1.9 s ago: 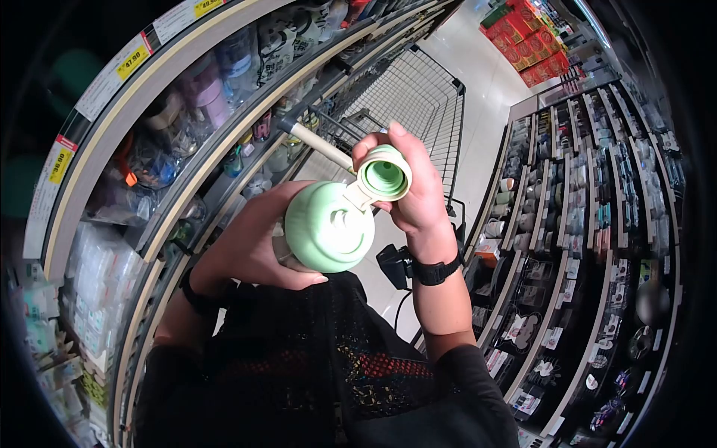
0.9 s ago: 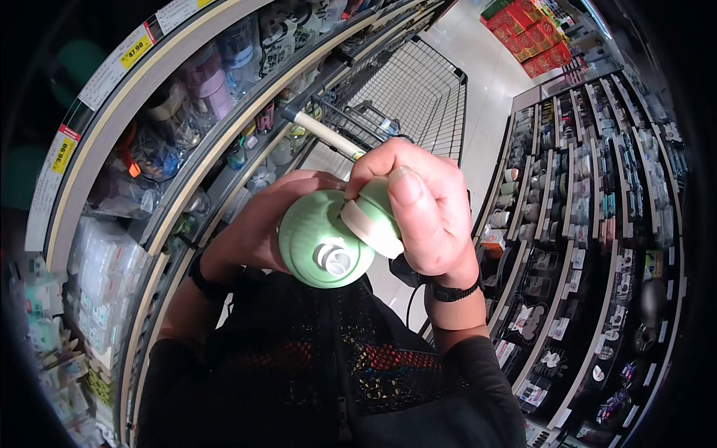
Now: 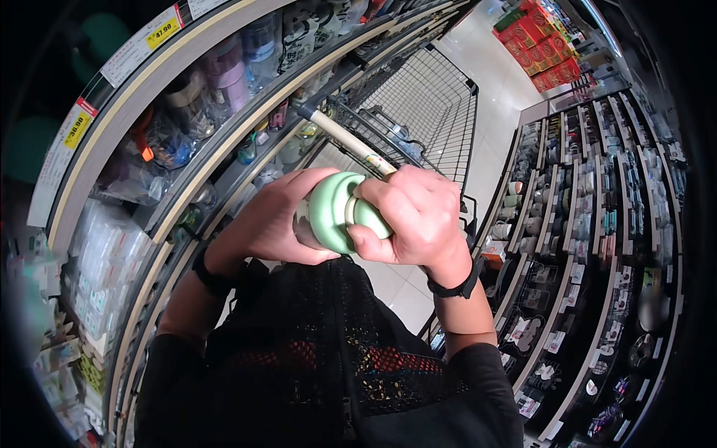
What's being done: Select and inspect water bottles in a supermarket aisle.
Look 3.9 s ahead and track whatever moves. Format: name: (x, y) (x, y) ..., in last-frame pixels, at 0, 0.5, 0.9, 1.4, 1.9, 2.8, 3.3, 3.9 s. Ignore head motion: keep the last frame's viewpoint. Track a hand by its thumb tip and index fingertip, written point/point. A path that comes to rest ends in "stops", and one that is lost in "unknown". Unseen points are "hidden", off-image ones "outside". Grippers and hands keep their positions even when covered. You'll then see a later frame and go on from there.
clear water bottle with banana decoration: (307, 222) (301, 205) (303, 210) (306, 210) (318, 211) (314, 210) (316, 212) (308, 220)
mint green flip-cap lid with straw: (345, 213) (342, 197) (342, 203) (346, 204) (359, 206) (357, 200) (360, 202) (352, 207)
left hand: (336, 246)/(343, 176) (316, 219)/(322, 157) (317, 222)/(325, 164) (318, 223)/(330, 164) (332, 225)/(344, 166) (335, 227)/(343, 167) (339, 233)/(346, 168) (328, 242)/(339, 174)
right hand: (349, 220)/(366, 190) (361, 228)/(377, 178) (349, 216)/(392, 214) (367, 230)/(379, 193) (365, 222)/(391, 195) (370, 254)/(383, 185) (397, 208)/(389, 177) (393, 188)/(388, 166)

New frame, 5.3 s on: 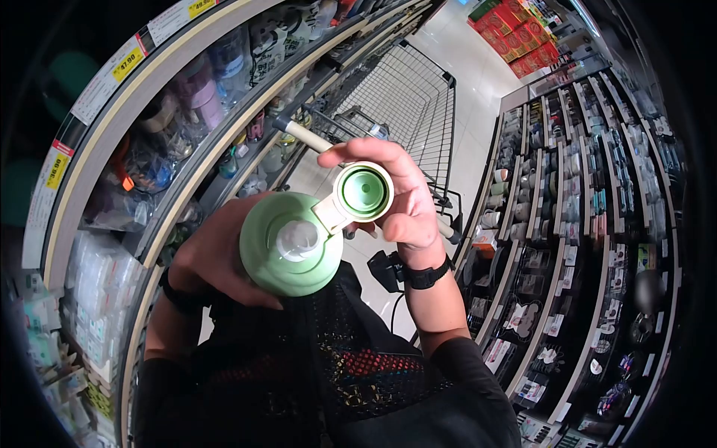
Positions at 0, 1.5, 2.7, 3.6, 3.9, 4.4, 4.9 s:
clear water bottle with banana decoration: (280, 249) (312, 262) (302, 247) (285, 227) (285, 226) (285, 232) (278, 217)
mint green flip-cap lid with straw: (296, 241) (332, 258) (349, 239) (319, 213) (322, 213) (323, 224) (312, 211)
left hand: (278, 310)/(298, 209) (308, 318)/(334, 226) (321, 286)/(347, 209) (296, 238)/(304, 182) (298, 238)/(307, 178) (298, 247)/(311, 190) (289, 227)/(295, 177)
right hand: (391, 242)/(351, 137) (415, 281)/(389, 174) (394, 264)/(383, 215) (331, 206)/(354, 203) (343, 233)/(346, 198) (336, 247)/(357, 207) (319, 220)/(349, 210)

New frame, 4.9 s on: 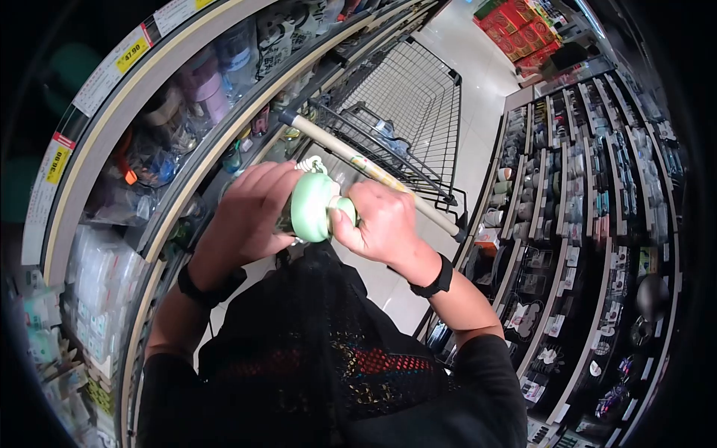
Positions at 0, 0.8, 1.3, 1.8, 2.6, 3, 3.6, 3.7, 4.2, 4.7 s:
clear water bottle with banana decoration: (285, 213) (279, 194) (282, 186) (288, 201) (296, 183) (301, 203) (299, 193) (305, 193) (311, 189) (319, 185)
mint green flip-cap lid with straw: (319, 207) (327, 198) (367, 184) (366, 190) (383, 170) (355, 202) (358, 195) (361, 192) (368, 194) (372, 188)
left hand: (296, 222)/(303, 172) (312, 198)/(296, 157) (291, 208)/(228, 124) (324, 274)/(204, 138) (300, 215)/(280, 153) (311, 212)/(308, 158) (312, 203)/(305, 152) (309, 204)/(309, 156) (306, 199)/(316, 153) (313, 194)/(320, 152)
right hand: (327, 216)/(357, 206) (300, 233)/(344, 151) (374, 187)/(357, 153) (397, 196)/(355, 158) (357, 183)/(382, 134) (328, 226)/(348, 163) (352, 247)/(375, 149) (347, 229)/(366, 149) (357, 230)/(397, 148) (357, 208)/(386, 143)

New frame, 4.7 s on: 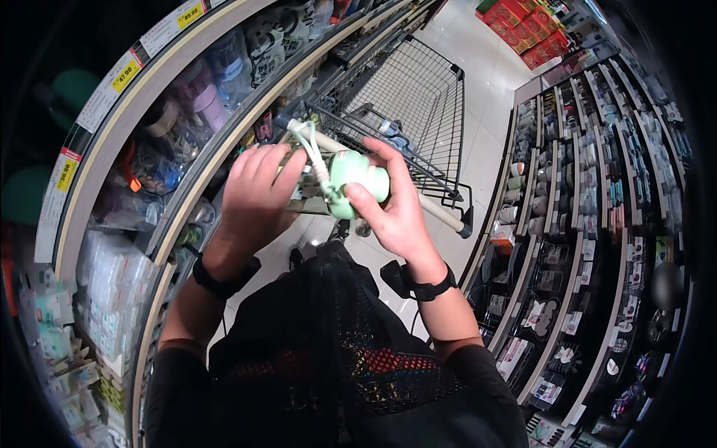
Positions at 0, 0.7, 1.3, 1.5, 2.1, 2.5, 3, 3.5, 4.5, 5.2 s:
clear water bottle with banana decoration: (305, 184) (294, 176) (301, 231) (314, 251) (329, 257) (335, 244) (345, 229) (333, 232) (337, 225) (332, 214)
mint green flip-cap lid with straw: (356, 184) (346, 170) (360, 153) (372, 127) (409, 112) (445, 119) (457, 121) (438, 123) (478, 121) (464, 122)
left hand: (301, 193)/(302, 150) (294, 190)/(295, 138) (259, 242)/(346, 180) (273, 213)/(352, 213) (260, 342)/(373, 223) (349, 216)/(379, 224) (312, 293)/(372, 185) (339, 230)/(358, 202) (303, 291)/(356, 187) (296, 256)/(342, 167)
right hand: (341, 203)/(370, 138) (319, 207)/(391, 115) (366, 244)/(390, 32) (398, 197)/(383, 33) (477, 89)/(401, 59) (518, 108)/(433, 78) (525, 108)/(440, 80) (519, 108)/(420, 73) (539, 117)/(480, 86) (515, 116)/(465, 95)

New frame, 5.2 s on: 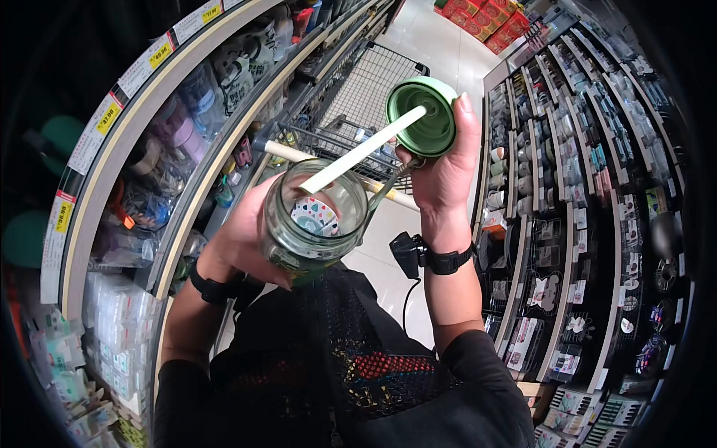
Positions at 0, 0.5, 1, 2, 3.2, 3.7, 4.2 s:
clear water bottle with banana decoration: (314, 222) (314, 216) (301, 214) (311, 220) (336, 218) (328, 215) (332, 210)
mint green flip-cap lid with straw: (423, 115) (419, 111) (414, 111) (396, 127) (363, 131) (356, 130) (359, 121)
left hand: (285, 264)/(318, 178) (300, 283)/(315, 175) (283, 279)/(309, 184) (286, 269)/(322, 181) (332, 187)/(346, 162) (316, 185)/(346, 185) (303, 173)/(351, 180)
right hand: (470, 100)/(420, 90) (464, 96)/(419, 86) (468, 96)/(411, 83) (410, 175)/(413, 64) (341, 151)/(363, 97) (332, 146)/(363, 102) (353, 132)/(359, 88)

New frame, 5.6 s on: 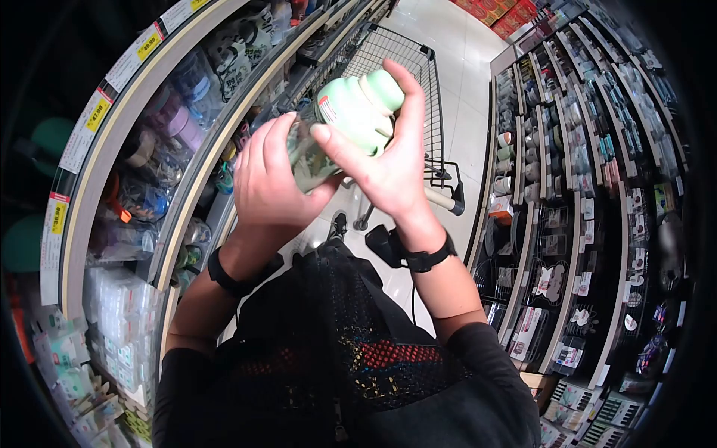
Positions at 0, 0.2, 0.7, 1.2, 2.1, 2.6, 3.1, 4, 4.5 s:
clear water bottle with banana decoration: (308, 159) (309, 156) (329, 182) (337, 157) (330, 189) (329, 198) (320, 185) (353, 216) (344, 202)
mint green flip-cap lid with straw: (358, 111) (369, 125) (409, 116) (425, 114) (392, 119) (388, 128) (388, 126) (405, 131) (383, 107)
left hand: (331, 170)/(293, 111) (332, 177)/(295, 110) (313, 212)/(332, 155) (312, 191)/(293, 114) (289, 203)/(326, 160) (285, 213)/(322, 152) (328, 214)/(296, 131) (347, 282)/(350, 190) (343, 260)/(338, 170)
right hand: (317, 138)/(379, 69) (330, 154)/(405, 73) (400, 166)/(426, 67) (411, 137)/(449, 72) (372, 163)/(410, 66) (369, 191)/(407, 64) (357, 189)/(416, 63) (406, 189)/(412, 65) (361, 157)/(420, 61)

